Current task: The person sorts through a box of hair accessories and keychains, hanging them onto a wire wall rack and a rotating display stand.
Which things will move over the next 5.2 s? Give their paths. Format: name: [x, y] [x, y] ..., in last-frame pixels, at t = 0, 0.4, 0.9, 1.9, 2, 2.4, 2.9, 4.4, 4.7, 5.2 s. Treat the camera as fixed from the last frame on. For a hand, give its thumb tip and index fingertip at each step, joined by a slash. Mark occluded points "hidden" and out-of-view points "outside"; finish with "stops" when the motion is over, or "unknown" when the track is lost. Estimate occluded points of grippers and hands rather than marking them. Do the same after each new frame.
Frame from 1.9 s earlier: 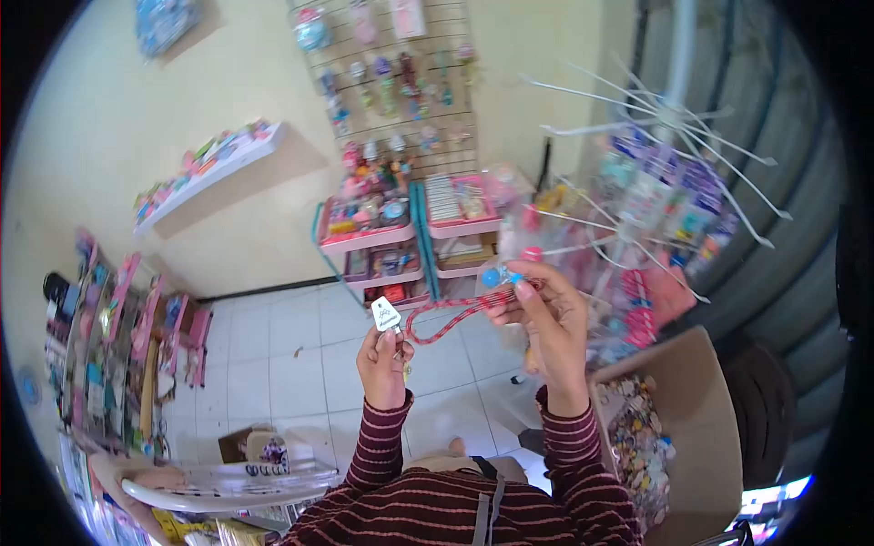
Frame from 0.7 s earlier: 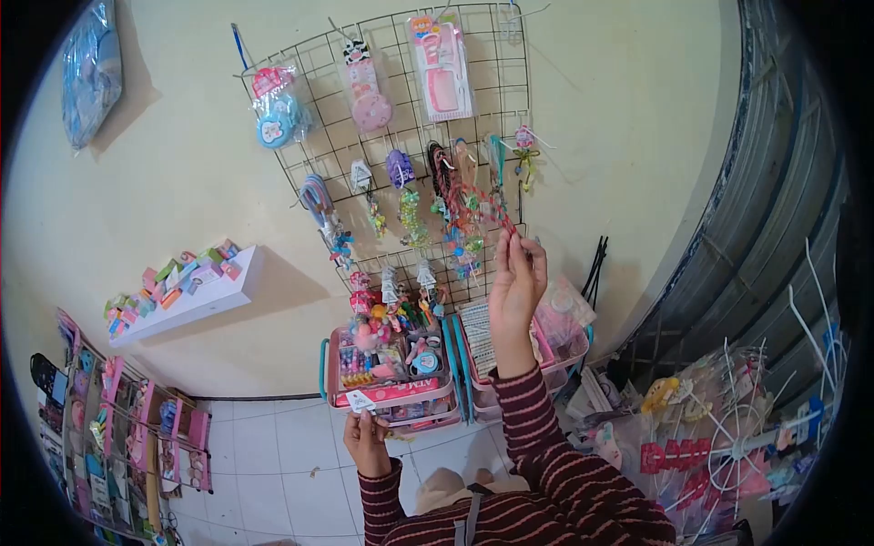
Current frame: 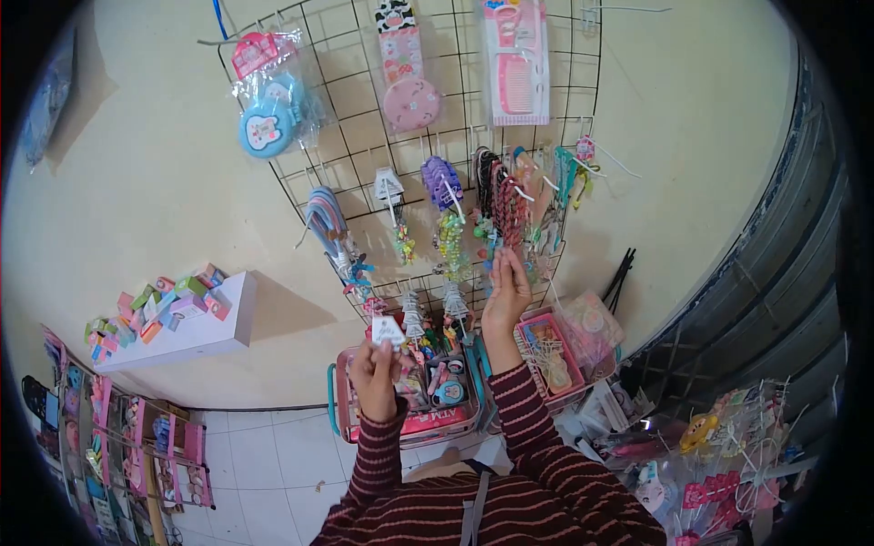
beaded charm on white card: [386, 332] [409, 254] [398, 223] hidden hidden hidden hidden hidden hidden hidden
left hand: [382, 343]/[387, 350] [397, 257]/[401, 272] [390, 226]/[394, 241] outside/[617, 542] outside unknown
right hand: [507, 262]/[510, 251] [482, 302]/[476, 295] [487, 326]/[483, 320] outside outside unknown

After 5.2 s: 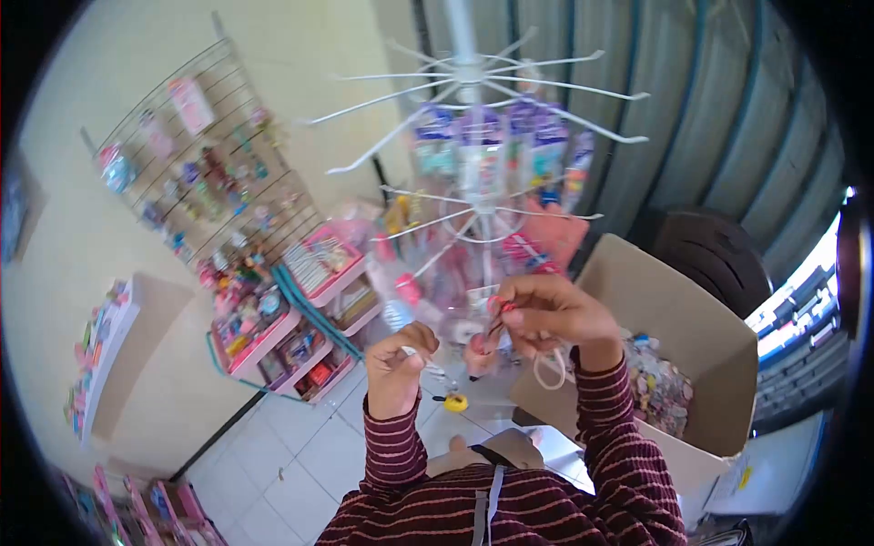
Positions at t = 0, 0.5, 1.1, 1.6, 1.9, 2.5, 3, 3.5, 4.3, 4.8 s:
pale pink knotted cord strap: [535, 358] [340, 365] [252, 255] [230, 209] [219, 181] [215, 170] stops
yellow charm keychain on white card: [434, 371] [297, 400] [219, 303] [221, 247] [211, 218] [200, 229] [204, 243] [241, 256] [240, 242] hidden
left hand: [426, 363]/[429, 359] [305, 395]/[313, 385] [223, 303]/[228, 300] [224, 253]/[229, 248] [215, 220]/[220, 215] [202, 229]/[207, 225] [186, 243]/[186, 238] [180, 297]/[185, 298] [205, 276]/[206, 277] [306, 304]/[310, 309]
right hand: [514, 318]/[501, 317] [310, 378]/[306, 373] [239, 216]/[240, 207] [214, 164]/[213, 164] [206, 149]/[206, 148] [203, 160]/[203, 154] [209, 254]/[211, 254] [248, 262]/[249, 269] [263, 258]/[274, 253] [371, 380]/[380, 377]

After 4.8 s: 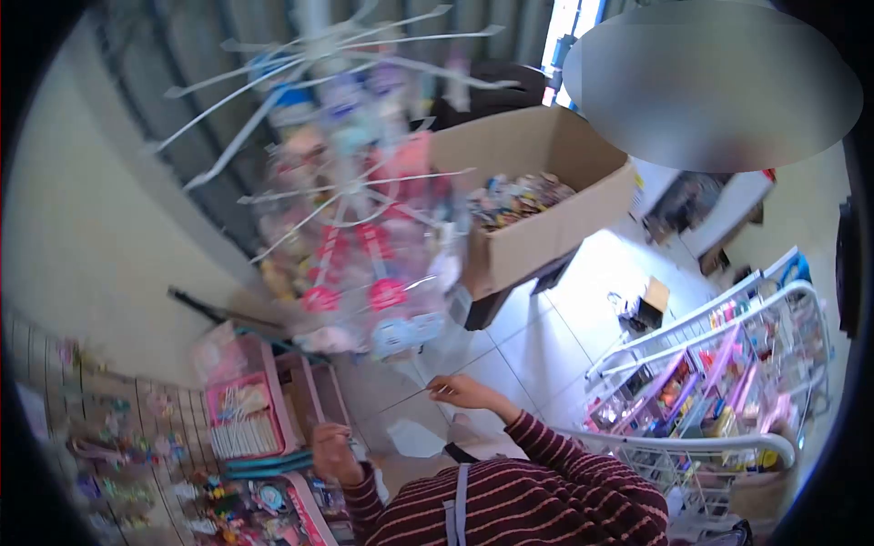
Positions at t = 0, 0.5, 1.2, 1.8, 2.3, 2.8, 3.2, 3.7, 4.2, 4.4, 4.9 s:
pink patterned cord strap: hidden hidden hidden hidden [474, 198] [510, 96] [566, 139] [572, 383] outside [234, 542] [109, 483]
pink patterned cord loop with charm: hidden hidden hidden hidden [464, 227] [492, 128] [530, 192] [524, 400] [333, 541] outside [236, 540]
left hand: [332, 428]/[337, 427] [563, 313]/[560, 303] [493, 166]/[489, 160] [479, 227]/[469, 230] [480, 229]/[478, 230] [491, 146]/[488, 142] [546, 205]/[524, 205] [530, 399]/[509, 401] [332, 542]/[327, 532] [290, 542]/[288, 537] [232, 542]/[231, 530]
right hand: [432, 402]/[429, 394] [596, 342]/[593, 341] [558, 148]/[557, 144] [481, 214]/[478, 214] [472, 211]/[472, 214] [505, 107]/[502, 112] [578, 145]/[571, 142] [552, 388]/[544, 395] [286, 542]/outside [268, 536]/[264, 538] [145, 475]/[151, 478]

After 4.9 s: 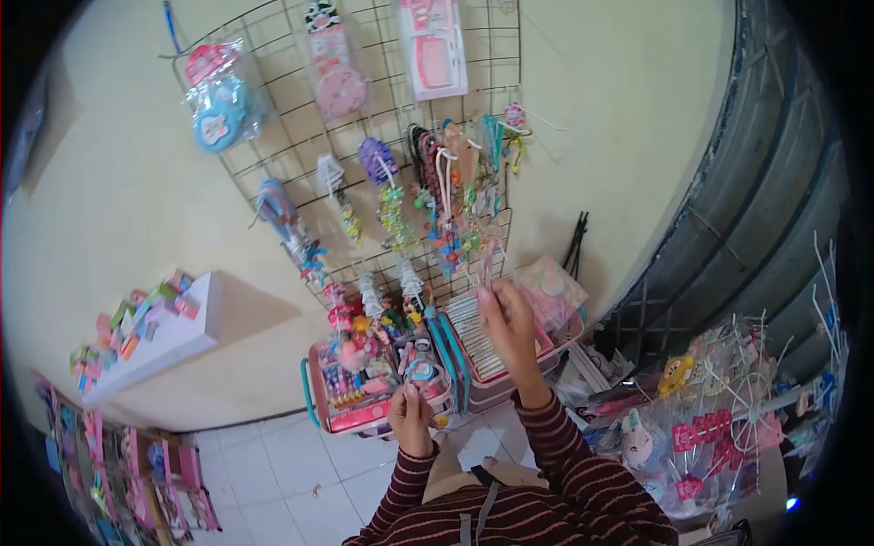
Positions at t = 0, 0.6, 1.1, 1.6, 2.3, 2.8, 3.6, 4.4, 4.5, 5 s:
pink patterned cord strap: [489, 266] [431, 176] [413, 181] [413, 181] hidden hidden hidden hidden hidden hidden
pink patterned cord loop with charm: [414, 396] [382, 292] [401, 289] [453, 203] [428, 166] [441, 176] hidden hidden hidden hidden
left hand: [406, 389]/[423, 386] [370, 303]/[385, 303] [389, 302]/[401, 301] [456, 253]/[458, 239] [441, 318]/[432, 303] [505, 407]/[496, 388] outside unknown
right hand: [483, 294]/[477, 299] [458, 196]/[464, 197] [421, 286]/[419, 280] [464, 164]/[464, 159] [429, 163]/[441, 154] [522, 460]/[536, 446] outside unknown

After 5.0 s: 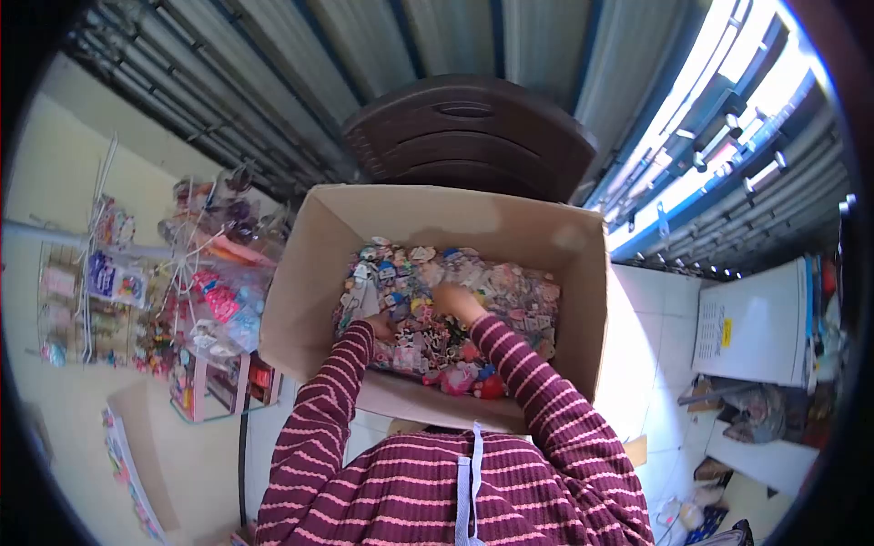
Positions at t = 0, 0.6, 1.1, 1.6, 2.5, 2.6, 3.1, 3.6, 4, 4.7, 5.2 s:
blue round mirror in cow-print pack: hidden [415, 334] [376, 294] [165, 447] [96, 380] [90, 368] [60, 337] [48, 328] [49, 326] hidden hidden
purple round mirror in cow-print pack: hidden [397, 330] [333, 350] [237, 454] [174, 469] [161, 461] [147, 415] [132, 387] [90, 364] [49, 323] [53, 320]
left hand: [394, 344]/[394, 334] [394, 325]/[383, 314] [289, 363]/[287, 356] [191, 466]/[196, 460] [155, 480]/[156, 477] [144, 470]/[145, 467] [129, 423]/[132, 421] [115, 396]/[116, 394] [75, 370]/[76, 369] [34, 329]/[38, 327] [34, 323]/[38, 319]
right hand: [434, 306]/[438, 300] [423, 332]/[426, 326] [379, 284]/[387, 274] [162, 439]/[153, 428] [84, 367]/[82, 362] [78, 358]/[76, 352] [45, 329]/[42, 326] [33, 320]/[31, 321] [34, 321]/[33, 322] [35, 322]/[40, 319] [37, 319]/[41, 320]

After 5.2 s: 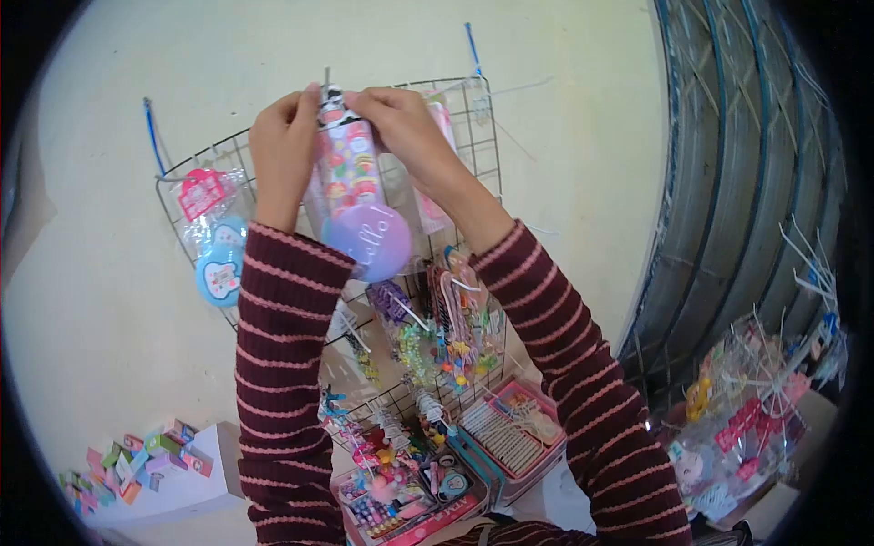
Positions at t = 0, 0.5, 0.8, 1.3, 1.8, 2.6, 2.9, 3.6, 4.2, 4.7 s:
left hand: [314, 85]/[315, 109] [327, 234]/[285, 212] [651, 444]/[646, 425] unknown
right hand: [348, 96]/[344, 122] [478, 220]/[486, 190] [696, 511]/[688, 499] unknown

